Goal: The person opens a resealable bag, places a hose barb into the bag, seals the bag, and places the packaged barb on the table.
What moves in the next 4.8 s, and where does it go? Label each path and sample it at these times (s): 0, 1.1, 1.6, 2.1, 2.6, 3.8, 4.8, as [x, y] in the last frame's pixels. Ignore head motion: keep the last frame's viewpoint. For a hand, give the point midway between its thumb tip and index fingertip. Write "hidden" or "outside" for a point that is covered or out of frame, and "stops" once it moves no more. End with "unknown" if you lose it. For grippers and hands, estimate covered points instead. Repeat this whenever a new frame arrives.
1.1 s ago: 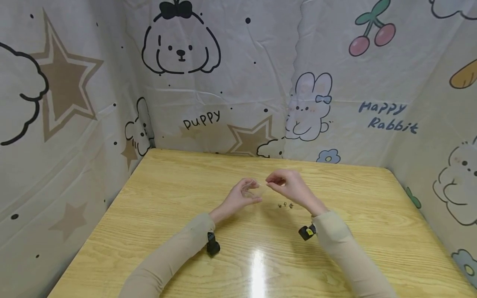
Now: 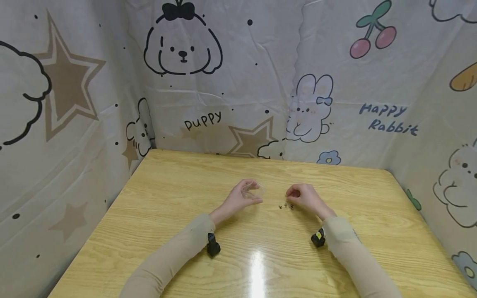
small metal hose barb: [287, 199] [288, 198] [279, 189] [258, 185] hidden hidden hidden
small metal hose barb: [291, 205] [291, 205] [291, 205] [291, 205] [291, 205] [291, 205] [273, 185]
right hand: [285, 195] [287, 196] [278, 188] [259, 184] [270, 184] [289, 203] [273, 186]

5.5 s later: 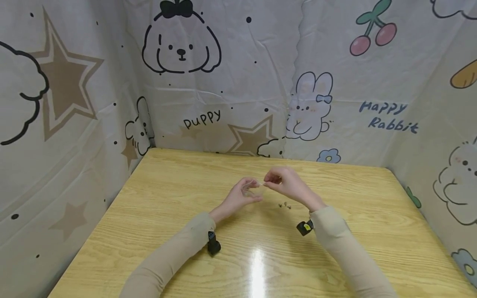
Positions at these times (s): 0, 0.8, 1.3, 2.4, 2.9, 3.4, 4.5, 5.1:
small metal hose barb: [289, 207] [289, 206] [289, 207] [272, 184] [258, 184] hidden hidden hidden
right hand: [264, 183] [288, 204] [288, 205] [271, 184] [259, 183] [271, 183] [284, 201] [283, 201]

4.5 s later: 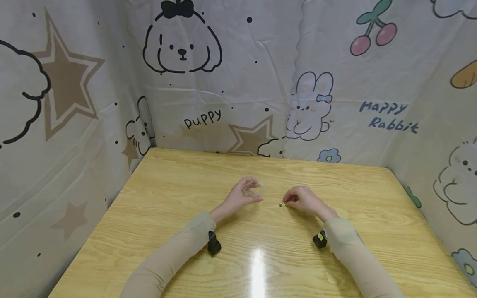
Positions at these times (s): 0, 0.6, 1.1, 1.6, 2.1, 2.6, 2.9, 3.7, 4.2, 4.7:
small metal hose barb: [285, 203] [284, 203] [275, 187] [260, 183] hidden hidden hidden hidden hidden hidden
right hand: [284, 201] [283, 201] [274, 186] [260, 182] [263, 181] [277, 192] [280, 201] [279, 203] [279, 203] [280, 196]

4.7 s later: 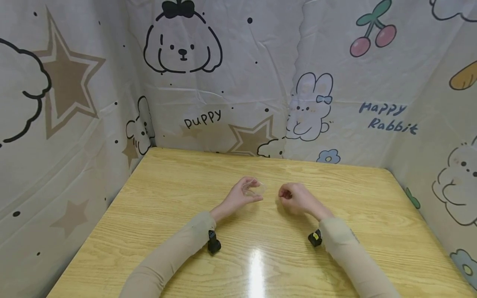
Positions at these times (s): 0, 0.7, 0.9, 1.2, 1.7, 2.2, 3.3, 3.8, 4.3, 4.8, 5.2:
small metal hose barb: [279, 198] [262, 184] [258, 184] [255, 184] hidden hidden hidden hidden hidden hidden hidden
left hand: [259, 188] [259, 188] [259, 187] [259, 187] [259, 187] [259, 186] [259, 185] [256, 181] [254, 179] [256, 176] [254, 175]
right hand: [279, 197] [262, 183] [258, 183] [257, 183] [263, 183] [263, 185] [267, 179] stops

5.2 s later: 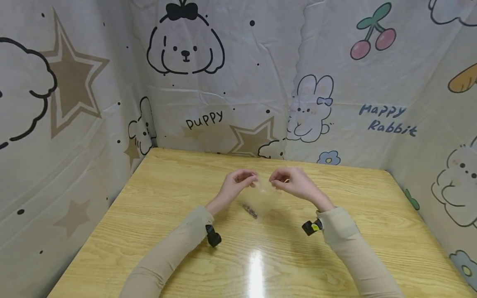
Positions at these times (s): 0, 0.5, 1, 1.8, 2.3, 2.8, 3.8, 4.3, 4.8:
right hand: [269, 182] [271, 178] [276, 183] [281, 179] [280, 181] [280, 181] [274, 181] [271, 181] [270, 181]

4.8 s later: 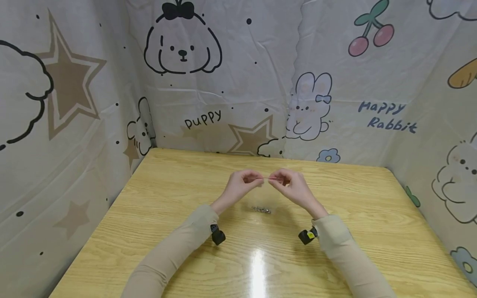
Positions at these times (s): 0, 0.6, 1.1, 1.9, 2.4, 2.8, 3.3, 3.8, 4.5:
left hand: [262, 179] [263, 178] [264, 179] [258, 180] [253, 180] [253, 179] [251, 178] [253, 178] [250, 169]
right hand: [269, 180] [267, 179] [266, 180] [272, 183] [274, 183] [277, 182] [278, 182] [281, 185] [268, 202]

